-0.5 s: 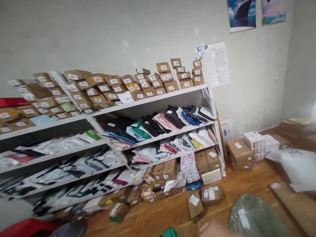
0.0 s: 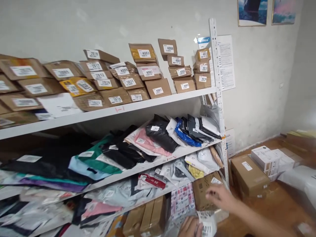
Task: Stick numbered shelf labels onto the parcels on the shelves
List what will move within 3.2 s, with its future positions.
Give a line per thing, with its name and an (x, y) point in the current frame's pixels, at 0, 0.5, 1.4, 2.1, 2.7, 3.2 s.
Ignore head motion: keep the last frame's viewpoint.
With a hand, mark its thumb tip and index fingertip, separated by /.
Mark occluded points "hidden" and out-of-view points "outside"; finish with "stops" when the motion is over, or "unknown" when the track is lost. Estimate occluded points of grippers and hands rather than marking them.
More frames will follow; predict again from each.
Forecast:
number sticker 4012: hidden hidden (202, 132) (203, 140) (205, 138) (206, 133)
right hand: (205, 196)/(204, 197) (200, 130)/(197, 128) (199, 127)/(199, 129) (200, 124)/(201, 127) (202, 129)/(200, 128) (205, 129)/(205, 129)

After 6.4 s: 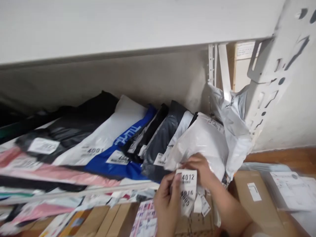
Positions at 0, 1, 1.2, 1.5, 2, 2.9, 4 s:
strip of numbered labels: (188, 192) (197, 231) outside outside outside hidden outside
white plastic mailer bag: (200, 146) (206, 151) (206, 151) (206, 151) (206, 151) (206, 151) hidden
number sticker 4012: (187, 177) (189, 194) (190, 160) (191, 161) (191, 161) hidden hidden
left hand: (177, 177)/(179, 178) (190, 213)/(188, 220) (193, 236)/outside outside outside unknown
right hand: (178, 175)/(180, 176) (190, 189)/(191, 190) (190, 160)/(194, 159) (192, 182)/(200, 162) outside unknown

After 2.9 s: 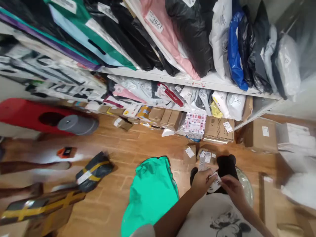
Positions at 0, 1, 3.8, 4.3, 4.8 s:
strip of numbered labels: (213, 182) (198, 192) (190, 180) (187, 178) (188, 176)
left hand: (218, 176)/(214, 182) (201, 182)/(199, 186) (192, 177)/(191, 178) (189, 173)/(188, 175) (190, 172)/(190, 173)
right hand: (221, 183)/(221, 181) (203, 182)/(204, 183) (219, 157)/(220, 156) unknown

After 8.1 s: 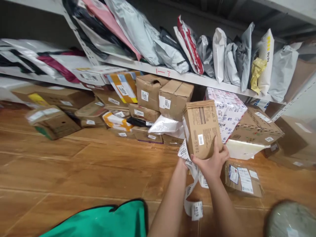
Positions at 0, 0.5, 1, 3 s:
strip of numbered labels: (192, 174) (187, 154) (182, 131) (282, 127)
square brown cardboard box: (203, 129) (203, 127) (203, 132) (283, 143)
right hand: (193, 153)/(216, 137) (193, 150)/(216, 134) (193, 151)/(210, 139) (281, 151)/(289, 140)

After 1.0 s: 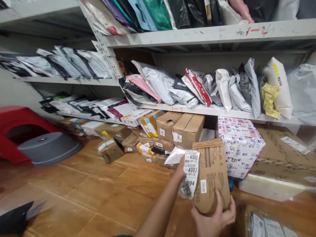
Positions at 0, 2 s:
strip of numbered labels: (191, 172) outside
square brown cardboard box: (211, 175) outside
left hand: (198, 154)/(195, 159) outside
right hand: (201, 198)/(217, 187) outside

